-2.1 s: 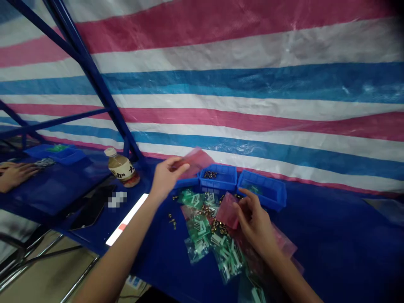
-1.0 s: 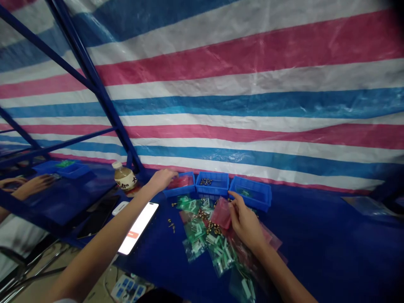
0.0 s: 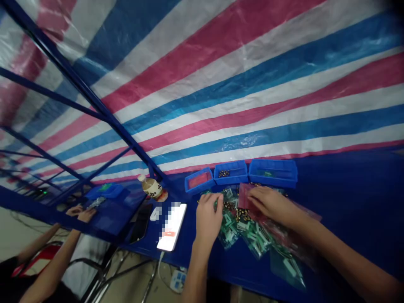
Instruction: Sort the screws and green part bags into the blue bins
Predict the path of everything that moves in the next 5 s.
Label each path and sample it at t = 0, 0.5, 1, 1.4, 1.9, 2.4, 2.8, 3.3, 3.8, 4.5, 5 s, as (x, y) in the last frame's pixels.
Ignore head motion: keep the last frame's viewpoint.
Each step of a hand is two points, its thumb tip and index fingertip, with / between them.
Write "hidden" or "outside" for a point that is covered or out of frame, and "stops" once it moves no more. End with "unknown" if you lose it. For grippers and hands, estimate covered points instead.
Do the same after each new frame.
pink zip bag of parts: (247, 197) (246, 196) (246, 198) (237, 207) (231, 211) (197, 182) (199, 173) (198, 179) (200, 177) stops
left hand: (219, 196)/(223, 196) (235, 205)/(238, 203) (234, 205)/(229, 194) (235, 207)/(233, 208) (237, 215)/(233, 206) (204, 185)/(203, 183) (198, 174)/(202, 174) (183, 180)/(197, 181) (194, 181)/(204, 180) (199, 183)/(203, 176) (206, 180)/(210, 175)
right hand: (250, 199)/(248, 204) (256, 199)/(248, 202) (252, 191)/(253, 190) (246, 215)/(242, 210) (244, 214)/(245, 210) (243, 198)/(242, 204) (243, 197)/(249, 207) (243, 196)/(251, 207) (244, 198)/(254, 208) (244, 199)/(251, 209) (246, 197)/(252, 205)

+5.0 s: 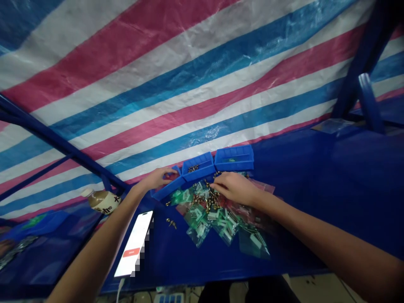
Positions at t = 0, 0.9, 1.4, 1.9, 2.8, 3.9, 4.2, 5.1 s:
pink zip bag of parts: (169, 176) (166, 180) stops
green parts bag: (181, 197) (186, 175) (238, 145) (229, 163) stops
pink zip bag of parts: hidden hidden (241, 197) (241, 197) (233, 183) (219, 183) (215, 183) (223, 177)
left hand: (174, 179)/(179, 174) (184, 176)/(185, 180) (191, 172)/(190, 169) (203, 186)/(199, 183) (220, 188)/(221, 191) (203, 177)/(205, 170) (200, 173)/(202, 177) (202, 175)/(203, 186)
right hand: (213, 186)/(221, 192) (214, 179)/(217, 184) (236, 150)/(233, 147) (219, 194)/(217, 189) (216, 173)/(218, 171) (213, 174)/(213, 170) (218, 161)/(212, 167) (210, 175)/(212, 177)

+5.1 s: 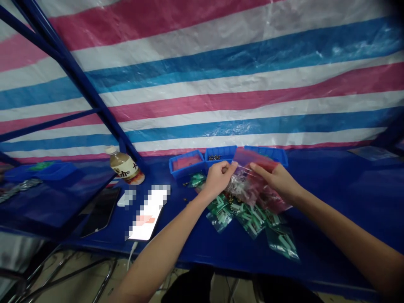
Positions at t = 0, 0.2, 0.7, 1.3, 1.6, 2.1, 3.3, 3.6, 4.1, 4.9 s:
pink zip bag of parts: (249, 173) (255, 168) (244, 161) (241, 170) (242, 169) (244, 172) (240, 165) (243, 165) (241, 166) (250, 173)
left hand: (236, 163)/(232, 175) (245, 169)/(240, 174) (242, 168)/(238, 167) (241, 167)/(234, 151) (239, 164)/(234, 157) (239, 164)/(238, 165) (245, 172)/(241, 171) (228, 174)/(222, 162) (165, 198)/(153, 188) (239, 173)/(242, 170)
right hand: (250, 165)/(246, 168) (258, 157)/(252, 166) (251, 167)/(249, 161) (251, 168)/(248, 168) (248, 170)/(248, 168) (250, 172)/(246, 170) (245, 178)/(245, 173) (248, 174)/(248, 171) (247, 174)/(247, 173) (251, 178)/(246, 176)

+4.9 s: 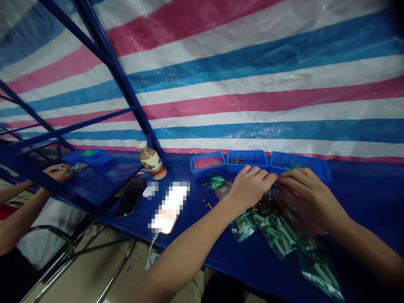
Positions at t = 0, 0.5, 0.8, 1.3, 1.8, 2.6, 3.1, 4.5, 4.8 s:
pink zip bag of parts: (278, 182) (265, 174) (271, 174) (278, 180) (283, 172) (289, 179) (227, 150) (215, 158) (215, 158)
left hand: (266, 181)/(270, 178) (268, 176)/(264, 171) (270, 171)/(263, 167) (264, 178)/(267, 176) (277, 177)/(271, 174) (294, 191)/(286, 172) (224, 151)/(224, 150) (217, 157)/(207, 161) (218, 157)/(211, 157)
right hand: (280, 189)/(274, 185) (276, 182)/(278, 179) (273, 186)/(276, 184) (282, 183)/(279, 184) (278, 180)/(278, 172) (292, 175)/(290, 175) (287, 175)/(284, 177) (281, 180)/(279, 184) (281, 181)/(279, 185)

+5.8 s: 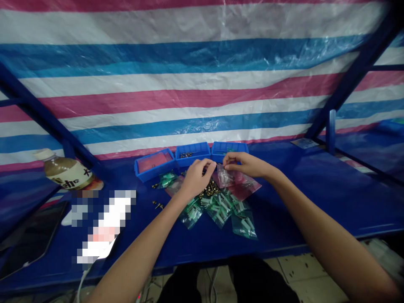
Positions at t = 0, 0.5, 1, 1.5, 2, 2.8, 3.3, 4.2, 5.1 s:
pink zip bag of parts: (229, 176) (218, 161) (222, 162) (211, 160) (211, 162) (154, 157) (162, 157) (154, 161) (154, 161)
pink zip bag of parts: (245, 187) (245, 187) (245, 187) (245, 187) (245, 187) (245, 187) (245, 187) (239, 175) (205, 159)
left hand: (216, 164)/(216, 168) (213, 162)/(210, 161) (217, 163)/(216, 163) (218, 165)/(214, 160) (212, 163)/(211, 165) (156, 158)/(144, 152) (159, 155)/(155, 154) (211, 161)/(215, 163) (209, 162)/(206, 161)
right hand: (225, 168)/(224, 169) (218, 174)/(213, 152) (223, 156)/(223, 154) (219, 160)/(222, 162) (220, 159)/(223, 162) (218, 160)/(218, 160) (221, 162)/(219, 160) (239, 174)/(237, 166) (219, 167)/(218, 166)

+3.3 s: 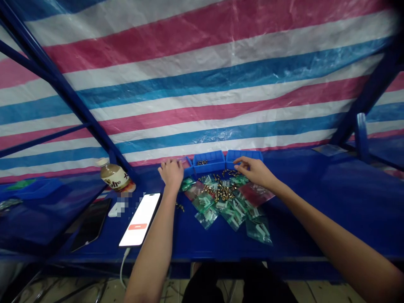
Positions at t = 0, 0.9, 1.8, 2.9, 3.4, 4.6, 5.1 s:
pink zip bag of parts: (256, 194) (251, 181) (219, 165) (181, 163) (168, 169) (174, 167) (174, 167)
small screw: hidden hidden hidden hidden (226, 186) (238, 160) (216, 154)
left hand: (180, 162)/(176, 160) (225, 167)/(228, 169) (223, 168)/(220, 168) (184, 160)/(170, 167) (194, 158)/(189, 159) (222, 175)/(220, 178) (216, 174)/(215, 176)
right hand: (234, 168)/(233, 166) (251, 179)/(250, 172) (232, 173)/(231, 172) (232, 169)/(232, 174) (231, 189)/(226, 191) (238, 161)/(237, 161) (221, 159)/(214, 156)

